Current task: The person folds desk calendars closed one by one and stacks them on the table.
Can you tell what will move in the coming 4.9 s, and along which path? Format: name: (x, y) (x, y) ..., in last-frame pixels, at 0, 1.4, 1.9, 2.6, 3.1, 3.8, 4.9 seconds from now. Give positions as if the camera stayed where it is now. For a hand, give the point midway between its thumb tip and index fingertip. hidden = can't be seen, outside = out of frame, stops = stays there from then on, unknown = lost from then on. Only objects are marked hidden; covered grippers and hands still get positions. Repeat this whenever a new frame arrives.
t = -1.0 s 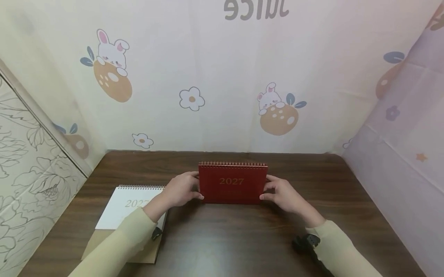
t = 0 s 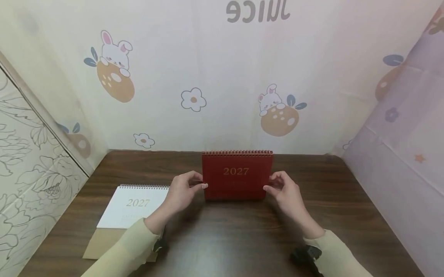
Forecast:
red 2027 desk calendar: (237, 178) (234, 199) stops
left hand: (212, 185) (213, 198) (213, 200) (212, 199) (216, 200) (233, 213) (222, 205)
right hand: (275, 185) (268, 199) (267, 201) (267, 201) (260, 207) (248, 216) (254, 210)

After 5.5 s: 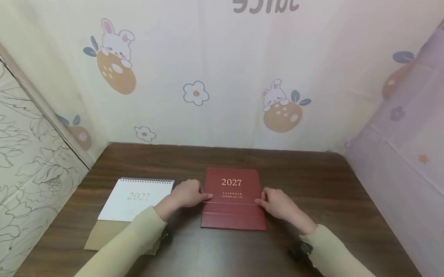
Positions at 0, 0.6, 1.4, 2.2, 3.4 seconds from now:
red 2027 desk calendar: (233, 198) (235, 194) (231, 195) (193, 202) hidden
left hand: (211, 201) (215, 189) (211, 187) (177, 192) unknown
right hand: (267, 204) (268, 205) (268, 205) (233, 211) unknown

